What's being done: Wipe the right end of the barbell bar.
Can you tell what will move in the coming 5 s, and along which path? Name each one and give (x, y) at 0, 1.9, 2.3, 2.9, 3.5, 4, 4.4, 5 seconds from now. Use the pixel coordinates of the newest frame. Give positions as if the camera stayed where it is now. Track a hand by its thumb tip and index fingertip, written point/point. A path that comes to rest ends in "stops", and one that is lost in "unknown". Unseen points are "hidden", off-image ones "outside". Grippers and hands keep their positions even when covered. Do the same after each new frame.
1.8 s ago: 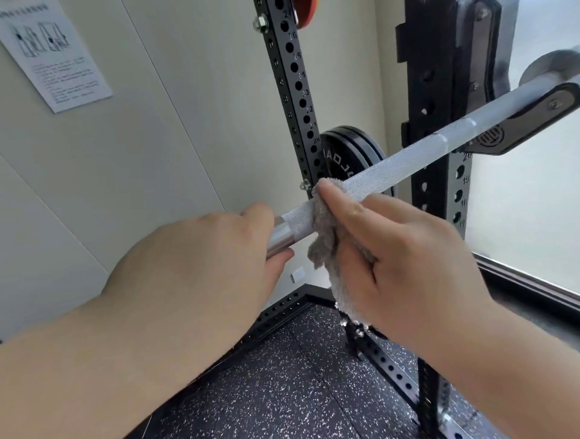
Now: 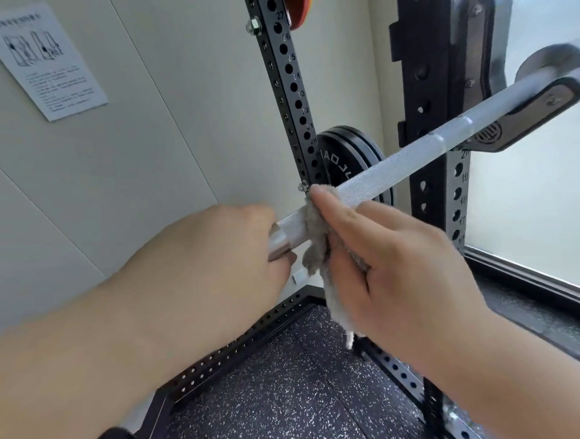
gray towel: (324, 262) (323, 280) (332, 289) (313, 292) (314, 282) (355, 250) (332, 272) (361, 243)
silver barbell bar: (292, 230) (284, 233) (285, 234) (318, 213) (284, 230) (293, 229) (291, 230) (294, 226)
left hand: (288, 246)/(255, 252) (314, 253)/(283, 259) (298, 251)/(286, 262) (295, 245)/(291, 246) (300, 255)/(289, 257) (306, 252)/(275, 255) (306, 250)/(266, 255) (322, 235)/(268, 254)
right hand: (331, 239)/(307, 191) (329, 249)/(302, 199) (335, 242)/(307, 196) (322, 259)/(294, 210) (322, 252)/(297, 201) (365, 208)/(344, 166) (337, 235)/(313, 186) (370, 213)/(341, 170)

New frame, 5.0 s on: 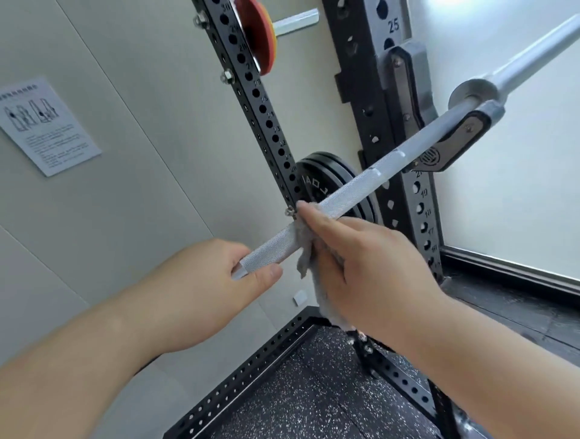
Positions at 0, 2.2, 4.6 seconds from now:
gray towel: (314, 270) (316, 261) (303, 283)
silver barbell bar: (258, 260) (284, 247) (316, 225)
left hand: (281, 266)/(240, 286) (284, 274)/(255, 269) (267, 287)/(259, 271)
right hand: (317, 243)/(291, 209) (318, 241)/(298, 199) (310, 253)/(284, 222)

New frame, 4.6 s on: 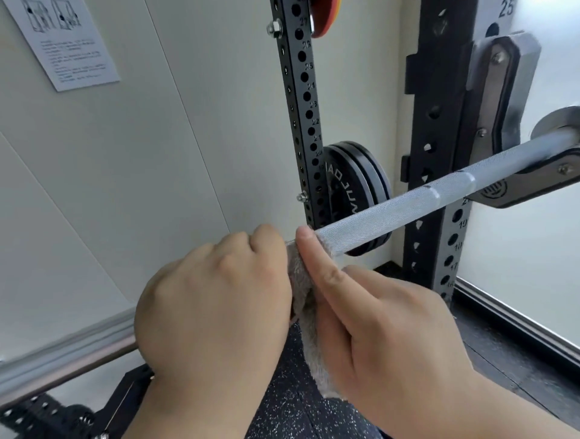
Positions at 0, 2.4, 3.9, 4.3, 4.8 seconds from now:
gray towel: (306, 317) (354, 294) (315, 327) (337, 314) (329, 314)
silver barbell bar: (337, 238) (297, 256) (288, 260) stops
left hand: (260, 293)/(255, 278) (255, 275)/(242, 277) (267, 259)/(241, 277) (231, 293)/(241, 287) (262, 288)/(249, 287)
right hand: (326, 281)/(302, 229) (354, 246)/(335, 205) (324, 280)/(301, 229) (342, 257)/(319, 213) (334, 265)/(314, 216)

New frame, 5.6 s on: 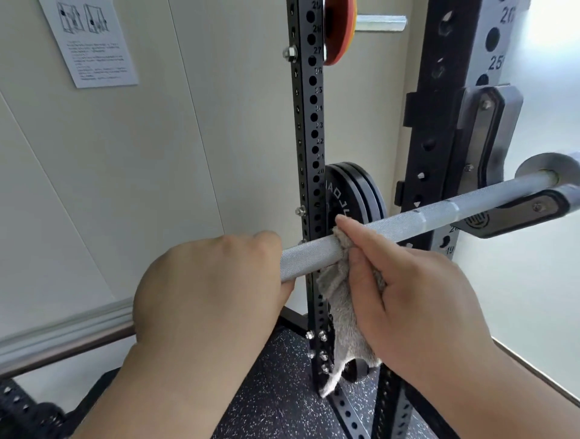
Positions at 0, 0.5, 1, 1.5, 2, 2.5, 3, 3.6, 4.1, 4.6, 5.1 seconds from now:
gray towel: (343, 308) (321, 326) (350, 301) (345, 317) (376, 303) (370, 307) (380, 298) (384, 305) (380, 300) (411, 291) (384, 297)
silver barbell bar: (295, 262) (296, 260) (284, 263) (291, 262) (294, 260) (293, 260) (311, 254) stops
left hand: (285, 282)/(253, 278) (241, 275)/(245, 277) (312, 277)/(270, 274) (307, 258)/(255, 262) (265, 281)/(242, 281) (274, 283)/(247, 284) (328, 263)/(275, 273) (329, 259)/(270, 267) (333, 264)/(268, 269) (333, 259)/(269, 266) (339, 256)/(272, 262)
right hand: (354, 252)/(335, 218) (328, 272)/(309, 228) (356, 252)/(336, 217) (347, 273)/(329, 226) (384, 237)/(361, 207) (372, 259)/(351, 224) (388, 234)/(364, 206) (390, 231)/(363, 208) (387, 241)/(363, 208) (418, 223)/(390, 197) (387, 246)/(364, 211)

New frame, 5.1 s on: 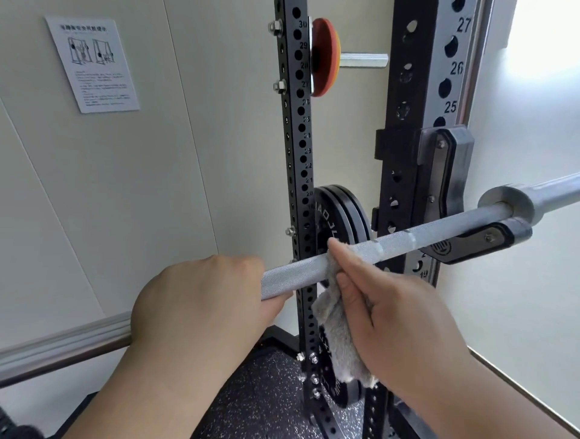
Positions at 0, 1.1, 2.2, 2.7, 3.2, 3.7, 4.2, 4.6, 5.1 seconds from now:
gray towel: (336, 321) (345, 332) (367, 302) (359, 321) (389, 288) (363, 326) (398, 287) (395, 294) (427, 279)
silver barbell bar: (279, 280) (301, 271) (310, 269) (308, 268) (321, 266) (319, 266) (338, 261) (350, 257) (357, 256)
left hand: (300, 282)/(239, 286) (311, 276)/(276, 282) (304, 290)/(280, 289) (335, 267)/(289, 276) (334, 285)/(282, 285) (326, 284)/(284, 288) (358, 267)/(304, 280) (380, 266)/(322, 272) (374, 266)/(331, 274)
right hand: (340, 274)/(323, 241) (353, 266)/(334, 235) (378, 253)/(362, 223) (371, 261)/(352, 231) (405, 247)/(390, 219) (374, 267)/(362, 232) (410, 249)/(401, 215) (407, 267)/(394, 226) (440, 250)/(438, 210)

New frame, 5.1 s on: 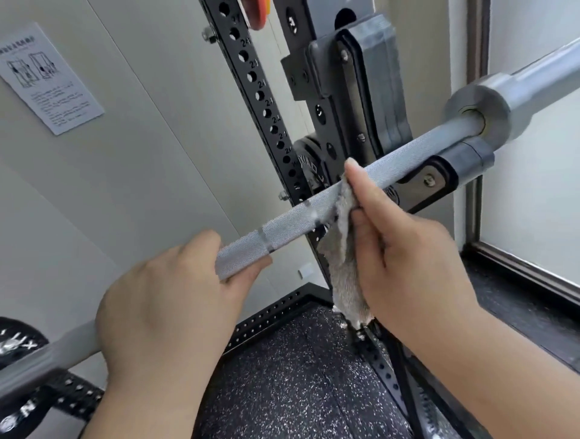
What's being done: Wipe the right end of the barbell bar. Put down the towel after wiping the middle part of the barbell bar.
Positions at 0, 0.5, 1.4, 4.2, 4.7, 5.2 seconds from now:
gray towel: (343, 258) (342, 275) (352, 277) (402, 128) (377, 146) (407, 123)
silver barbell bar: (243, 252) (287, 224) (298, 214) hidden (328, 199) (326, 198)
left hand: (273, 257)/(204, 287) (319, 218)/(261, 251) (326, 205)/(269, 234) unknown
right hand: (358, 215)/(347, 160) (352, 224)/(340, 164) (362, 223)/(357, 163) (407, 110)/(407, 129) (381, 144)/(389, 150) (410, 109)/(412, 124)

